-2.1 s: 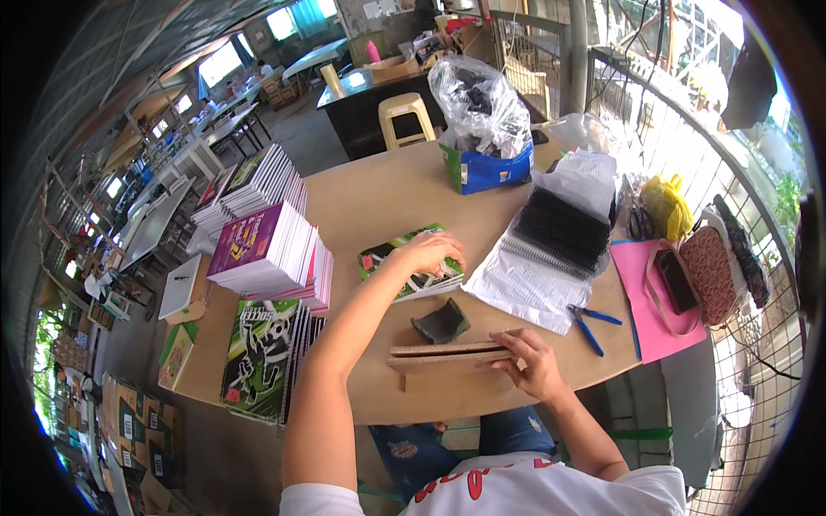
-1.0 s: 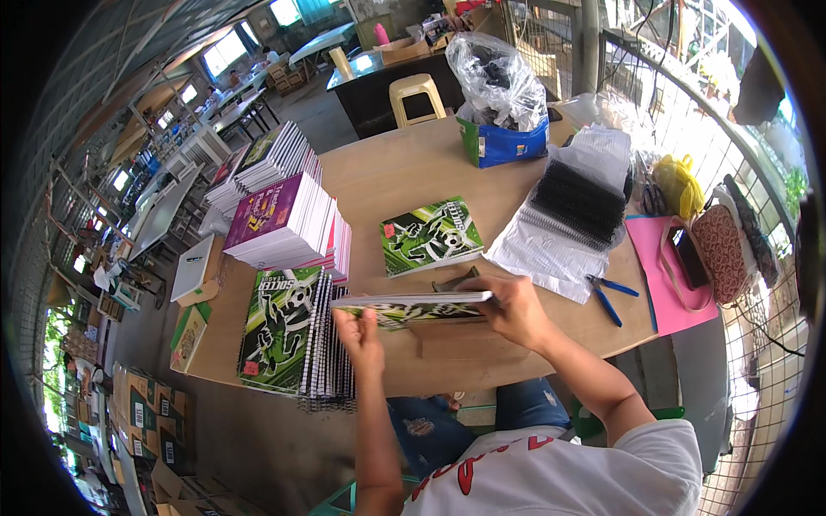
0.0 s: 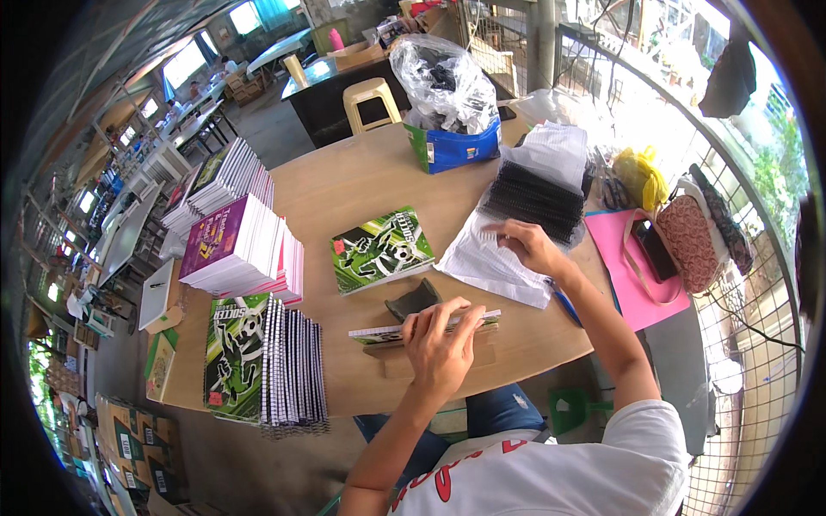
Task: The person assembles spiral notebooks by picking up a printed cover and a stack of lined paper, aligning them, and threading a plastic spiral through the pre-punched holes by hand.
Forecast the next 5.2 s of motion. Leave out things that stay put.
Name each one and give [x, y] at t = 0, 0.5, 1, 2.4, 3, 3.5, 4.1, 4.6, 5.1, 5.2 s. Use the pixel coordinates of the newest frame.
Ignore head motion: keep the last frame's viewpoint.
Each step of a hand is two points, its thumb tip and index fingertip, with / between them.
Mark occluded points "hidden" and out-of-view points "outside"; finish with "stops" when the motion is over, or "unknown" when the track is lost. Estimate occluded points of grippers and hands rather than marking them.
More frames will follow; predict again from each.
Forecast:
black spiral coil: [511, 240] [517, 315] [516, 311] [517, 308] [516, 310] [544, 283] [533, 317] [537, 310] [542, 310] [544, 320]
dark green rubber pad: [413, 301] [413, 301] [413, 301] [413, 301] [413, 301] [413, 301] [413, 301] [429, 300] [489, 307] [519, 293]
left hand: [477, 319]/[478, 306] [481, 341]/[494, 336] [483, 332]/[492, 330] [485, 320]/[476, 316] [479, 321]/[470, 315] [474, 324]/[468, 322] [505, 327]/[494, 322] [508, 332]/[493, 325] [468, 330]/[451, 324] [466, 331]/[445, 319]
right hand: [499, 248]/[490, 233] [513, 331]/[501, 324] [518, 328]/[503, 323] [501, 321]/[501, 305] [506, 318]/[506, 298] [496, 327]/[496, 309] [546, 317]/[535, 309] [434, 322]/[419, 289] [490, 310]/[490, 309] [519, 287]/[487, 305]

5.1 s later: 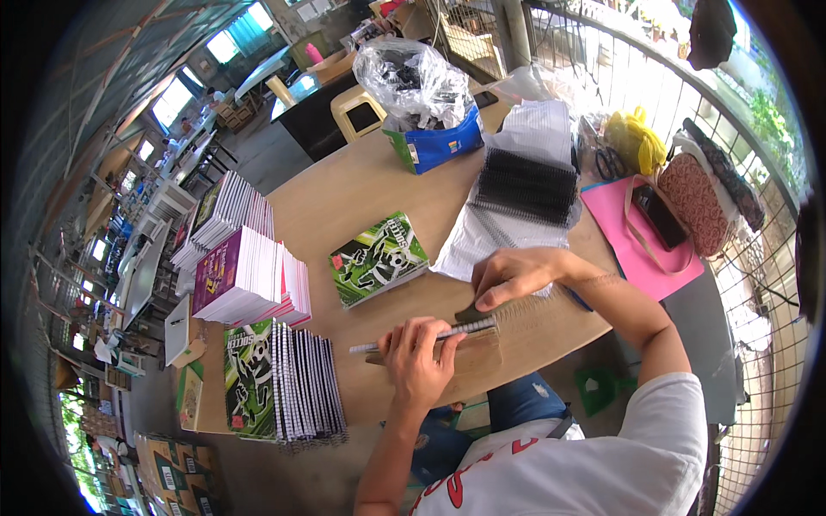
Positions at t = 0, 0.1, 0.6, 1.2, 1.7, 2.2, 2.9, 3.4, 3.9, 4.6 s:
green soccer notebook: [426, 338] [425, 339] [426, 338] [429, 335] [433, 335] [434, 337] [437, 334] stops
black spiral coil: [536, 303] [539, 312] [521, 318] [513, 313] [509, 311] [495, 316] [471, 318] [466, 325] [460, 320] [466, 326]
dark green rubber pad: [475, 310] [490, 298] [463, 313] [459, 314] [444, 307] [442, 308] [414, 316] [395, 326] [382, 326] [391, 323]
left hand: [463, 333]/[444, 329] [460, 335]/[437, 325] [462, 334]/[422, 311] [451, 337]/[429, 333] [426, 342]/[395, 340] [428, 341]/[396, 339] [388, 345]/[370, 343] [389, 347]/[373, 342] [388, 347]/[354, 337] [378, 352]/[367, 346]
right hand: [482, 310]/[486, 307] [499, 287]/[475, 307] [468, 303]/[465, 308] [464, 317]/[467, 301] [447, 303]/[457, 299] [434, 311]/[438, 315] [409, 293]/[406, 318] [388, 315]/[403, 323] [382, 329]/[405, 329] [393, 312]/[399, 316]

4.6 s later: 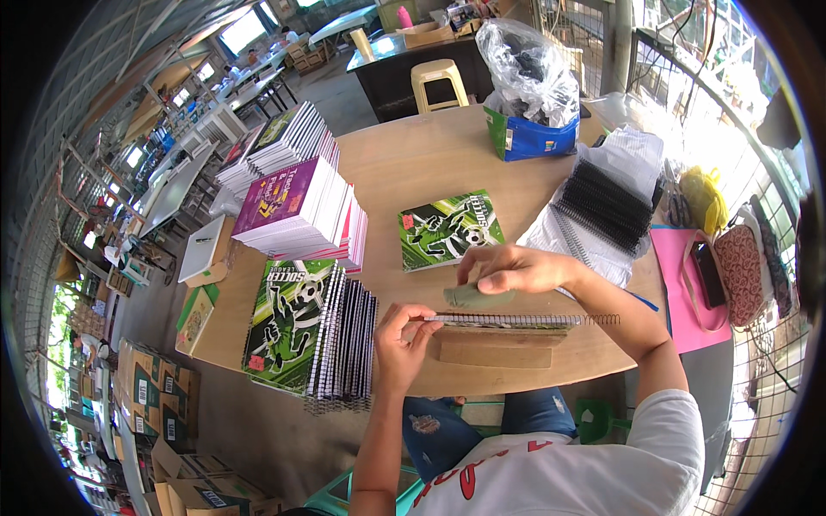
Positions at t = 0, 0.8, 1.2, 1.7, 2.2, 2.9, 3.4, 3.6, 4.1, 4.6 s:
green soccer notebook: [499, 324] [494, 325] [492, 323] [502, 319] [496, 322] [295, 288] [292, 323] [284, 326] stops
black spiral coil: [521, 320] [509, 322] [499, 319] [510, 312] [531, 314] [358, 296] [322, 327] [317, 332] stops
dark green rubber pad: [478, 295] [445, 305] [477, 294] stops
blue-handled pliers: [643, 301] [643, 301] [643, 301] [587, 277] [425, 274] [650, 278] [634, 292] [632, 298] [655, 304] [655, 304]
slotted wooden notebook holder: [497, 347] [497, 347] [497, 347] [497, 347] [497, 347] [497, 347] [497, 347] [497, 347] [485, 335] [487, 337]
left hand: [436, 322]/[429, 314] [432, 323]/[410, 300] [432, 325]/[415, 314] [444, 314]/[431, 295] [450, 310]/[423, 280] [224, 277]/[221, 245] [246, 318]/[246, 305] [241, 326]/[232, 309] [477, 240]/[501, 229] [481, 247]/[493, 234]
right hand: [485, 284]/[477, 291] [448, 307]/[456, 307] [595, 285]/[604, 263] [578, 287]/[580, 250] [465, 306]/[447, 302] [647, 278]/[652, 262] [634, 297]/[642, 281] [622, 300]/[633, 277] [523, 334]/[522, 305] [524, 331]/[522, 303]

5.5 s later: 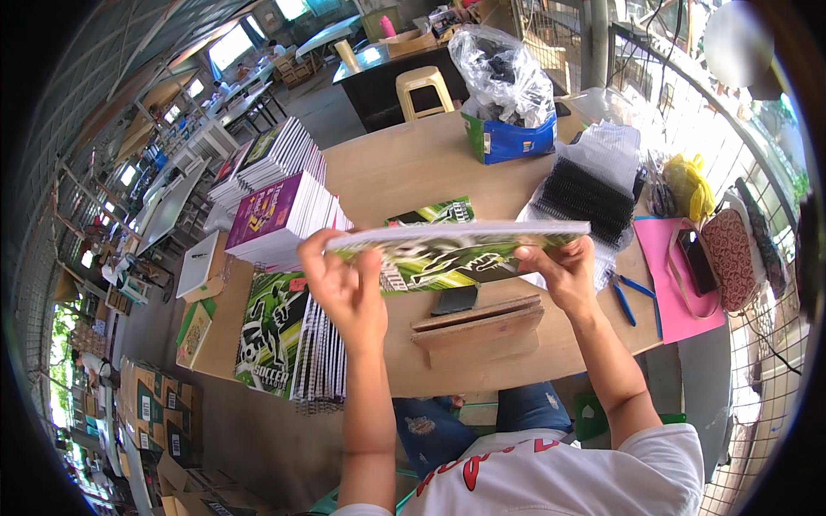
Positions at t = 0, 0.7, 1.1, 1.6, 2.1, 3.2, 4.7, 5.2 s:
green soccer notebook: [454, 255] [394, 312] [431, 314] [449, 318] [450, 318] [452, 326] [453, 336] [452, 334]
black spiral coil: hidden hidden hidden hidden [582, 213] [538, 314] [543, 329] [546, 324]
left hand: [375, 249]/[342, 236] [365, 329]/[339, 314] [396, 338]/[369, 318] [407, 333]/[384, 311] [506, 317]/[502, 290] [511, 321]/[510, 316] [502, 345]/[517, 334] [508, 335]/[517, 325]
right hand: [513, 257]/[512, 236] [443, 305]/[452, 293] [481, 310]/[484, 296] [525, 256]/[530, 255] [564, 217]/[562, 203] [538, 324]/[531, 312] [543, 338]/[529, 325] [542, 339]/[533, 329]

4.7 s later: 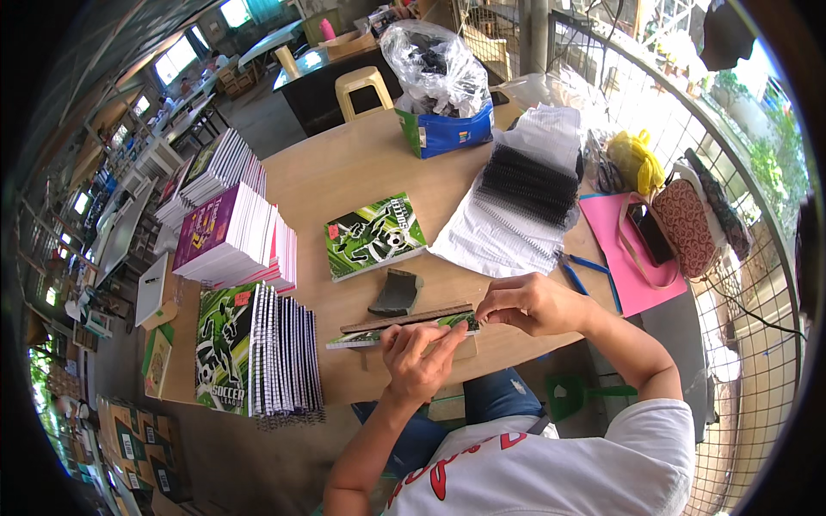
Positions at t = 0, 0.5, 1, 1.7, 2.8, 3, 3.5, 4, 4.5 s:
black spiral coil: [492, 317] [494, 312] [485, 302] [488, 305] [505, 325] [511, 309] [520, 322] [513, 315] [490, 313]
dark green rubber pad: [396, 293] [396, 293] [396, 293] [396, 293] [468, 280] [477, 302] [469, 309] [452, 297] [451, 289]
left hand: [453, 338]/[465, 325] [457, 327]/[464, 316] [454, 314]/[449, 309] [459, 318]/[456, 315] [461, 326]/[448, 321] [456, 328]/[444, 323] [459, 330]/[435, 312] [433, 331]/[406, 328] [408, 322]/[368, 316]
right hand: [494, 326]/[476, 315] [492, 328]/[481, 318] [477, 319]/[475, 300] [476, 324]/[474, 302] [482, 283]/[470, 277] [489, 298]/[484, 300] [487, 303]/[472, 305] [465, 301]/[460, 299] [460, 277]/[443, 288]

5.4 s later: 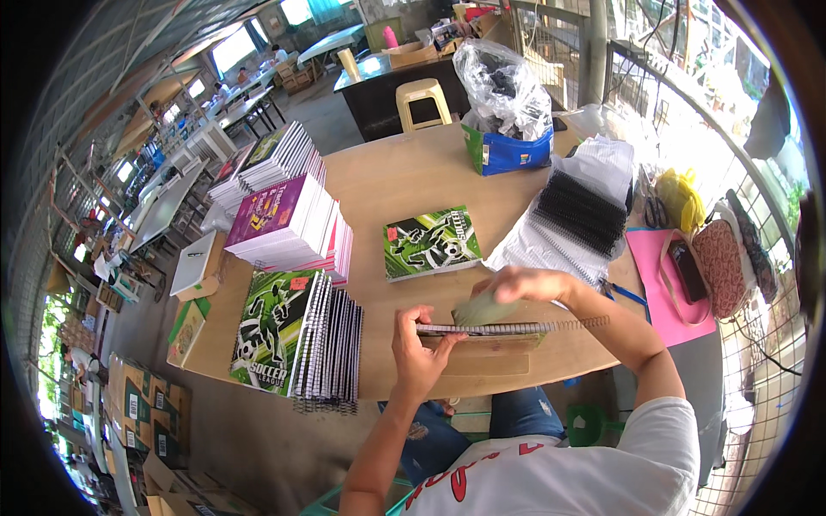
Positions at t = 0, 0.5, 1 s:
black spiral coil: [523, 328] [500, 328] [508, 327]
dark green rubber pad: [483, 308] [460, 311] [457, 307]
left hand: [468, 332]/[428, 310] [426, 328]/[413, 322] [435, 326]/[413, 312]
right hand: [488, 298]/[475, 308] [472, 315]/[466, 313] [468, 312]/[469, 303]

